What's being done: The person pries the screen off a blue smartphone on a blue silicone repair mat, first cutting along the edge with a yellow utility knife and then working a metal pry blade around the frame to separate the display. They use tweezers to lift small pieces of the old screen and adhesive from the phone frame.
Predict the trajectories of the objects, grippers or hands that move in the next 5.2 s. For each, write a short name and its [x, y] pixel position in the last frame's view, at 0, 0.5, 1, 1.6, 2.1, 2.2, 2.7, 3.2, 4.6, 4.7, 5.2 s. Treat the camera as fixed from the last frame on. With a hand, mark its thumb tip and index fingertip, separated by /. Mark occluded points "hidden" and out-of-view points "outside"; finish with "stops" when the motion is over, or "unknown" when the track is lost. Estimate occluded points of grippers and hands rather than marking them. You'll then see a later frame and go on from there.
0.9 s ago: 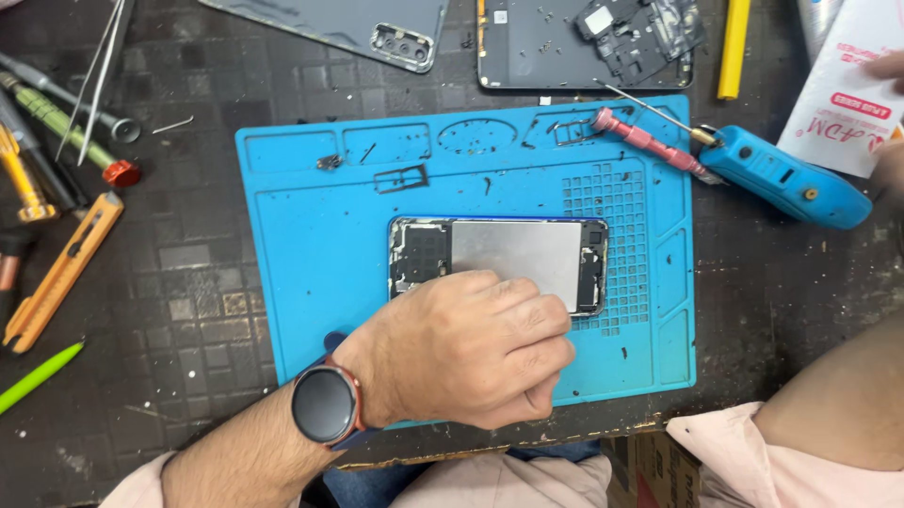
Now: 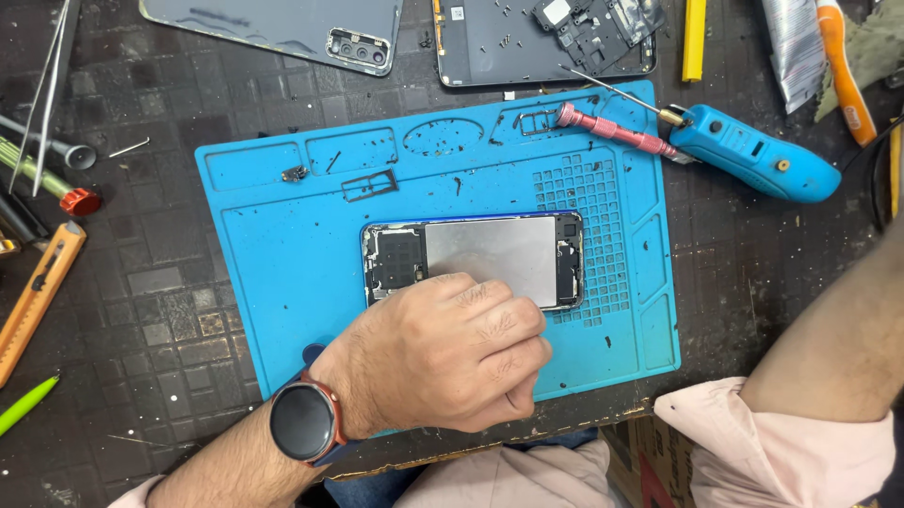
blue electric glue remover tool: [751, 154] [751, 154] [751, 154] [751, 154] [751, 154] [751, 154] [751, 154] [715, 140] [772, 64] [782, 112] [782, 112]
metal tweezers: hidden hidden hidden hidden hidden hidden hidden hidden [709, 121] [709, 121] [669, 122]
left hand: [522, 388]/[513, 358] [530, 380]/[529, 345] [525, 385]/[523, 350] [498, 349]/[486, 342] [487, 343]/[474, 334] [487, 348]/[474, 337] [483, 342]/[469, 331] [488, 344]/[473, 334] [497, 342]/[481, 331] [489, 329]/[483, 315] [469, 258]/[458, 253]

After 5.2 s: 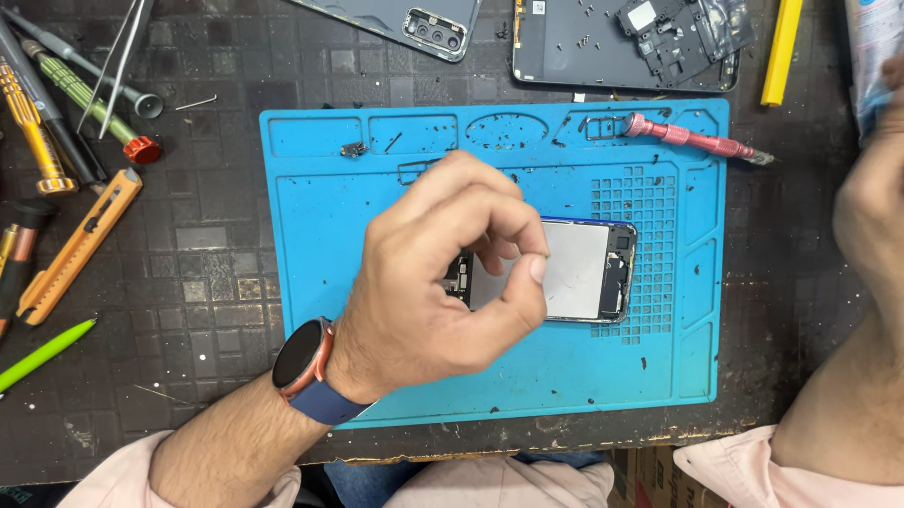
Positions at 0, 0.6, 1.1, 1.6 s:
metal tweezers: [759, 146] [702, 138] [671, 105] [658, 120]
left hand: [534, 263]/[523, 256] [531, 207]/[530, 199] [510, 176]/[505, 166] [507, 169]/[499, 166]
right hand: [894, 109]/[852, 115] [689, 129]/[710, 101] [670, 105]/[683, 86] [637, 133]/[680, 100]

